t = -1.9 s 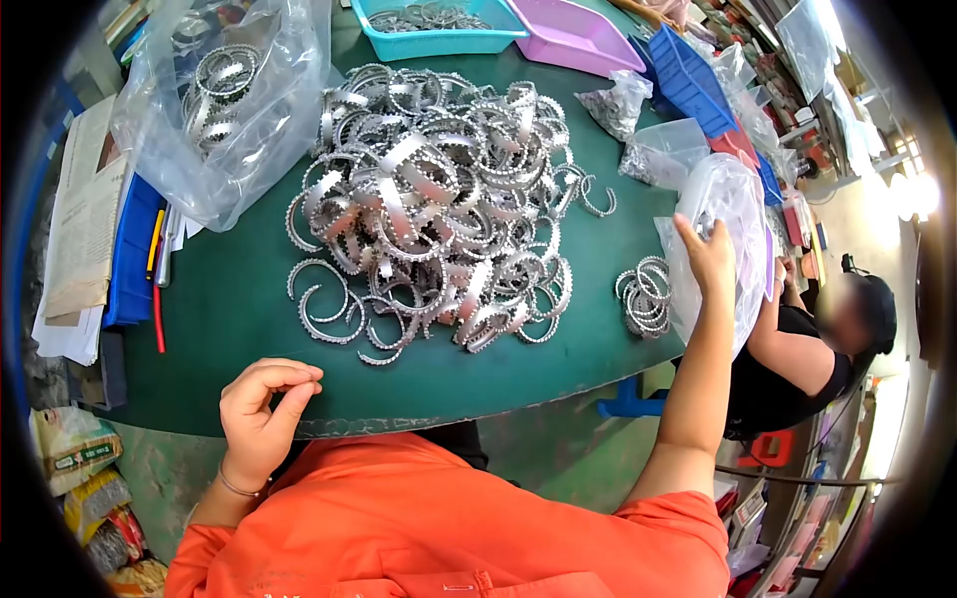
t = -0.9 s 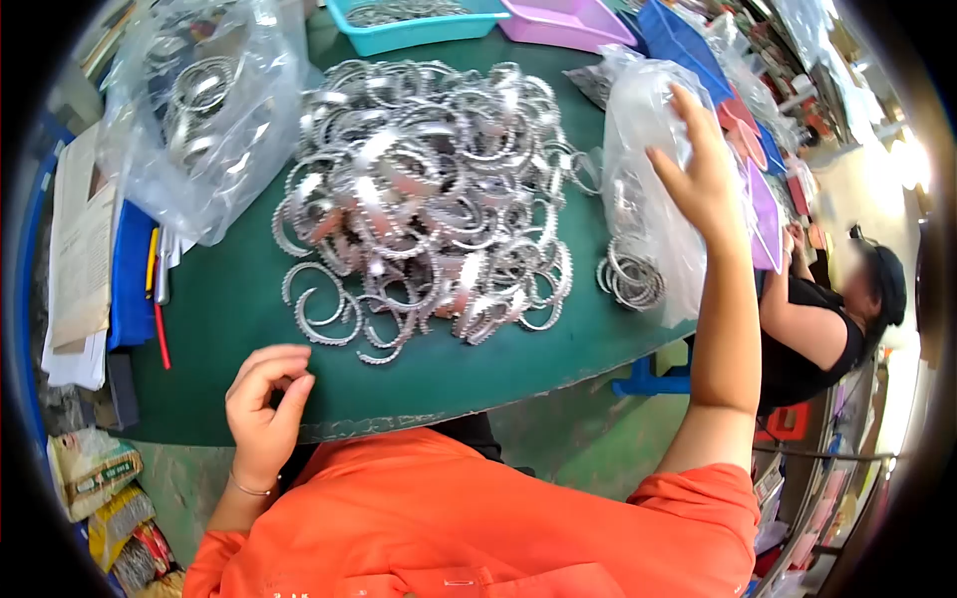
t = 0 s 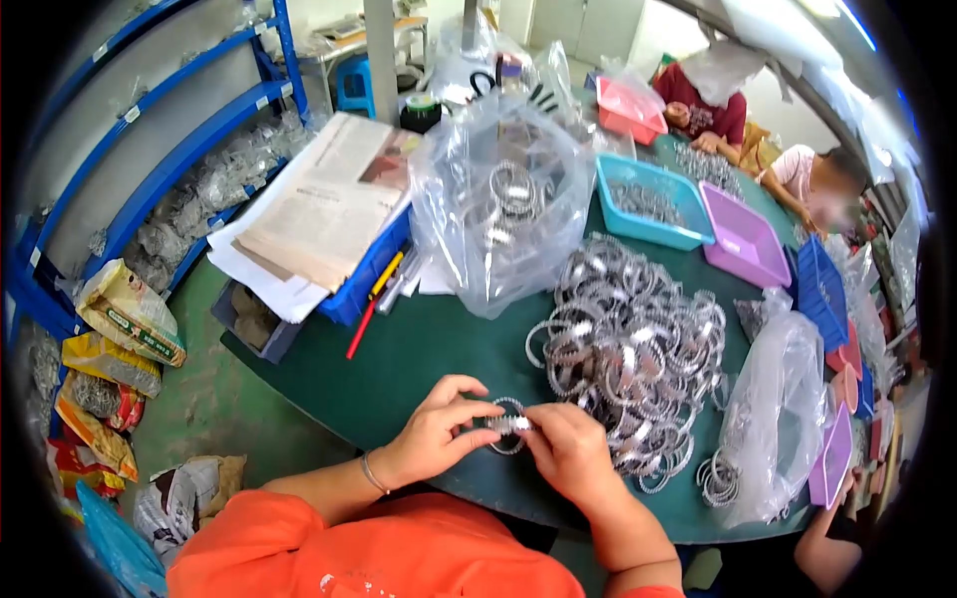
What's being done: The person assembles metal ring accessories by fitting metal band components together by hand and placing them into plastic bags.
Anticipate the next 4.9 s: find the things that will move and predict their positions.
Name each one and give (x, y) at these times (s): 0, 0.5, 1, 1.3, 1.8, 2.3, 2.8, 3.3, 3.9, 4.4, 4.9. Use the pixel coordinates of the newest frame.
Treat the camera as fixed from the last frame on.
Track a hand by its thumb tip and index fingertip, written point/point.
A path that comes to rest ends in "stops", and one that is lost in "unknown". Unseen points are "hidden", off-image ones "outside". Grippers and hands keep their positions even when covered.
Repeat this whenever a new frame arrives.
serrated silver metal band: (508, 426) (479, 433) (494, 420) (491, 422) (485, 430) (498, 427) (490, 431) (489, 430) (488, 428) (494, 434) (509, 432)
left hand: (493, 437)/(498, 414) (463, 423)/(473, 415) (462, 449)/(471, 418) (456, 435)/(466, 419) (461, 455)/(466, 439) (480, 450)/(476, 418) (454, 412)/(474, 409) (448, 404)/(470, 404) (451, 414)/(466, 398) (459, 429)/(465, 402) (468, 432)/(463, 401)
right hand: (526, 430)/(531, 415) (505, 454)/(506, 414) (519, 428)/(516, 416) (518, 427)/(515, 407) (513, 427)/(506, 409) (524, 430)/(513, 441) (531, 411)/(510, 435) (525, 410)/(502, 425) (512, 439)/(508, 417) (510, 449)/(531, 416) (503, 440)/(513, 420)

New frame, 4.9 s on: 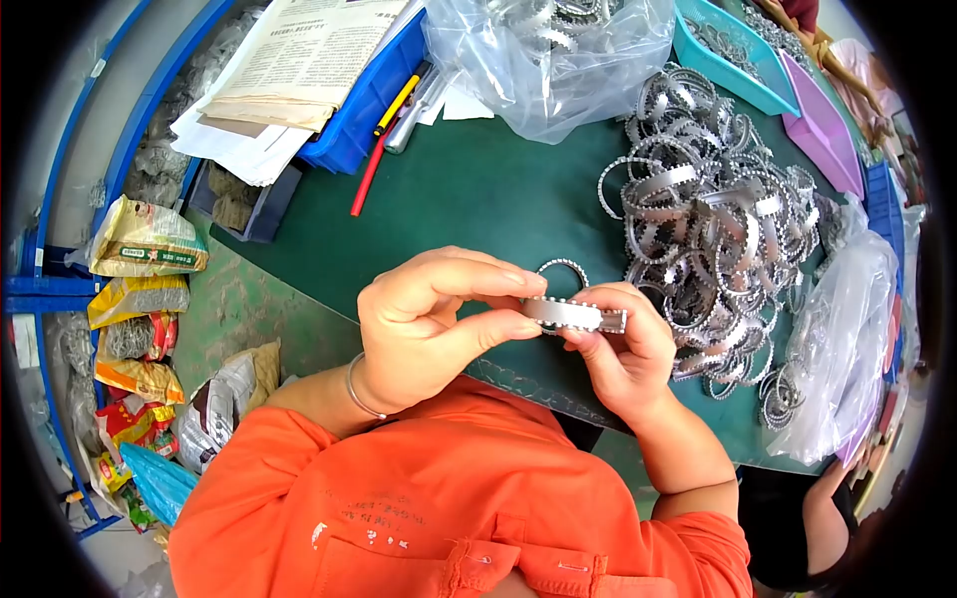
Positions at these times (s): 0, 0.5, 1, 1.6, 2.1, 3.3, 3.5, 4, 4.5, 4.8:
serrated silver metal band: (573, 315) (595, 335) outside hidden hidden hidden hidden hidden hidden hidden
serrated silver metal band: (562, 284) (562, 284) (562, 284) (559, 267) (558, 316) (558, 288) (564, 288) (551, 298) (558, 297) (548, 294)
left hand: (521, 327)/(516, 281) (567, 379)/(564, 346) (624, 23)/outside (547, 310)/(540, 299) (541, 317)/(559, 279) (517, 328)/(528, 285) (512, 322)/(525, 292) (538, 334)/(544, 316) (507, 272)/(530, 264) (491, 266)/(523, 263)
right hand: (566, 329)/(582, 302) (570, 324)/(579, 279) (615, 320)/(656, 288) (602, 310)/(633, 279) (564, 350)/(584, 318) (596, 305)/(584, 282) (603, 298)/(584, 278) (570, 329)/(568, 311) (616, 308)/(596, 304) (607, 288)/(582, 296)

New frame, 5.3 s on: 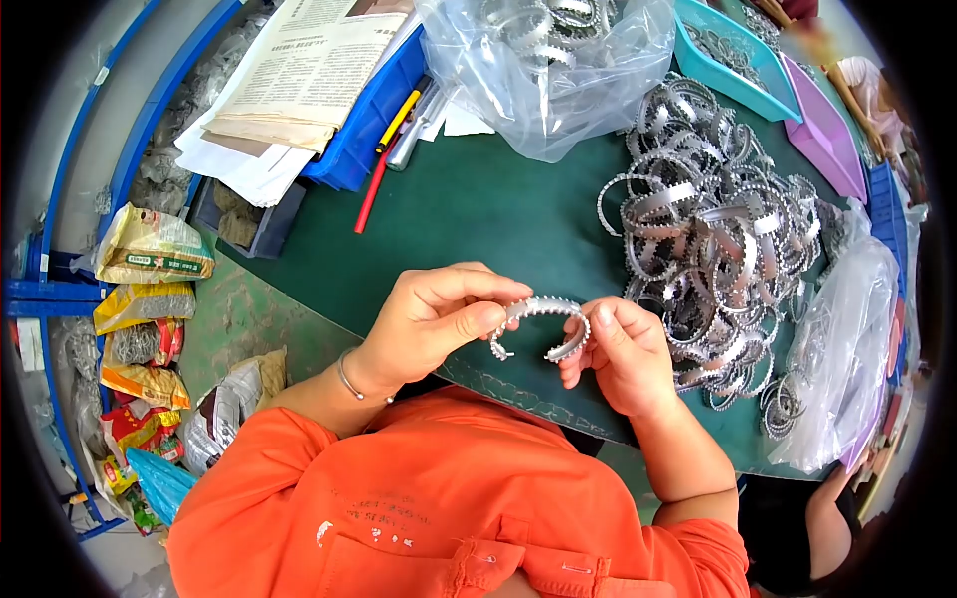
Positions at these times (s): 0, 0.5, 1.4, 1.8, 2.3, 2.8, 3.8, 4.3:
serrated silver metal band: (540, 321) (554, 325) (559, 319) (556, 326) (646, 58) hidden hidden hidden
small tangle of metal bands: hidden hidden hidden hidden hidden (748, 271) (689, 288) (619, 289)
left hand: (501, 308)/(525, 285) (507, 323)/(525, 276) (497, 327)/(499, 293) (532, 375)/(536, 362) (565, 79)/(593, 69) (718, 270)/(782, 208) (607, 276)/(636, 254) (587, 335)/(608, 232)
right hand: (594, 315)/(568, 325) (584, 351)/(606, 323) (590, 336)/(598, 311) (568, 351)/(567, 303) (600, 354)/(611, 334) (594, 377)/(601, 372) (799, 233)/(820, 204) (900, 205)/(902, 189)

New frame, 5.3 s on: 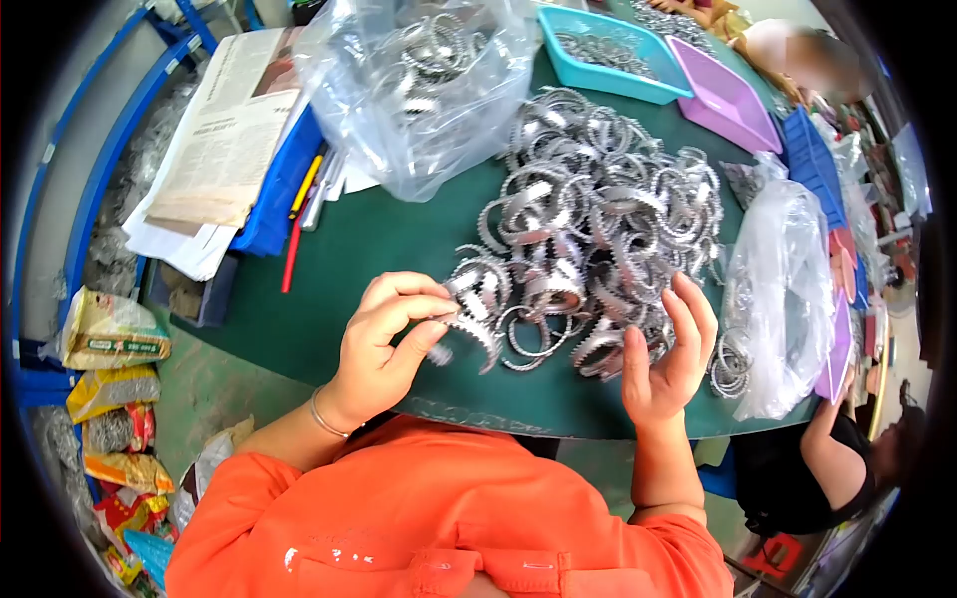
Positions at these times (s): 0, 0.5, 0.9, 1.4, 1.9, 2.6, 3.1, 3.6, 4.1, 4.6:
small tangle of metal bands: (480, 287) (521, 298) (538, 258) (519, 252) stops
serrated silver metal band: (467, 336) (531, 287) (553, 232) (469, 286) (479, 307) (482, 299) (494, 298) (496, 307) (499, 317) (490, 335)
left hand: (440, 325)/(451, 309) (496, 270)/(502, 264) (539, 208)/(538, 204) (446, 259)/(458, 251) (458, 284)/(471, 276) (450, 296)/(467, 261) (456, 299)/(468, 265) (453, 293)/(477, 280) (459, 303)/(479, 280) (465, 311)/(477, 304)
right hand: (631, 327)/(670, 289) (607, 331)/(651, 286) (640, 287)/(682, 252) (712, 205)/(710, 209) (523, 325)/(529, 287) (541, 291)/(509, 280) (532, 307)/(516, 279) (529, 304)/(516, 286) (532, 307)/(522, 290) (516, 318)/(491, 306)

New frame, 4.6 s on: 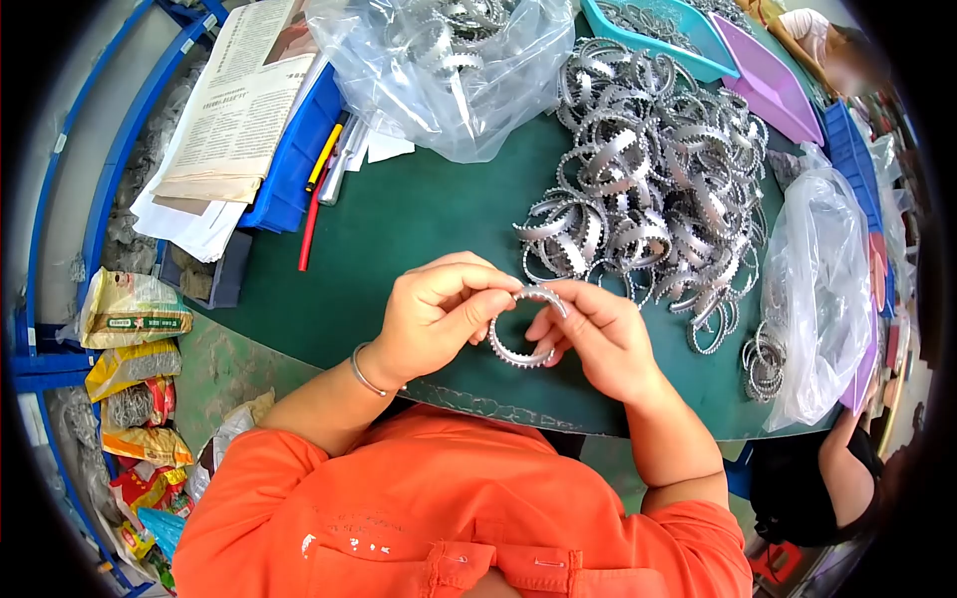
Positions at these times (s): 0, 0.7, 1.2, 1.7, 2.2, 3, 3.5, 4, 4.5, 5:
serrated silver metal band: (528, 326) (534, 294) (519, 296) (535, 294) (545, 281) (547, 284) (544, 300) (547, 298) (542, 293) (534, 306)
left hand: (502, 299)/(515, 292) (497, 309)/(507, 252) (484, 275)/(505, 263) (471, 268)/(511, 268) (487, 287)/(506, 283) (493, 293)/(500, 241) (501, 305)/(515, 268) (496, 303)/(503, 274) (494, 299)/(498, 269) (500, 306)/(503, 279)
right hand: (557, 307)/(529, 293) (588, 279)/(559, 282) (585, 276)/(547, 281) (576, 292)/(558, 278) (585, 283)/(572, 267) (554, 324)/(571, 285) (556, 334)/(588, 289) (570, 310)/(576, 282) (558, 311)/(578, 280) (558, 317)/(574, 295)

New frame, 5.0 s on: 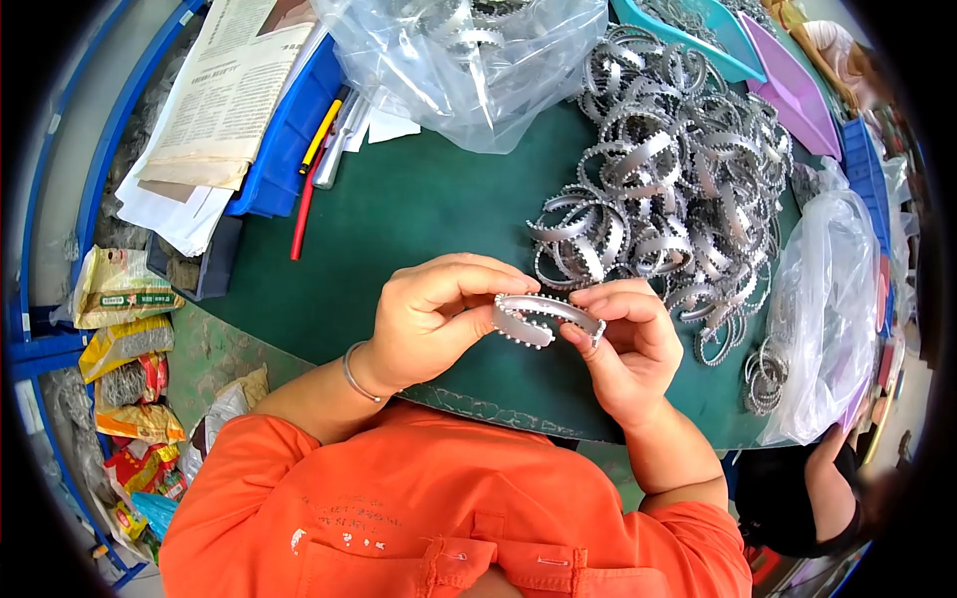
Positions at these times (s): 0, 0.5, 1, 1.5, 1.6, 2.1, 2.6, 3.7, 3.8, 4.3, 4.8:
small tangle of metal bands: (577, 236) (577, 236) (577, 236) (577, 236) (577, 236) (577, 236) (577, 236) (580, 252) (581, 255) (594, 296) (590, 293)
serrated silver metal band: (547, 318) (550, 302) (532, 297) (533, 329) (516, 299) (534, 329) (519, 363) hidden hidden hidden hidden
left hand: (510, 314)/(516, 287) (511, 325)/(510, 291) (498, 281)/(515, 261) (513, 295)/(495, 347) (512, 286)/(496, 345) (521, 302)/(492, 369) (527, 319)/(501, 374) (547, 264)/(554, 237) (547, 260)/(553, 242) (529, 344)/(539, 332) (527, 345)/(548, 337)
right hand: (572, 330)/(592, 310) (566, 335)/(607, 276) (568, 325)/(564, 290) (572, 317)/(562, 326) (583, 315)/(584, 279) (571, 321)/(570, 284) (566, 364)/(566, 333) (623, 239)/(639, 232) (625, 242)/(644, 241) (632, 340)/(644, 315) (625, 292)/(631, 273)

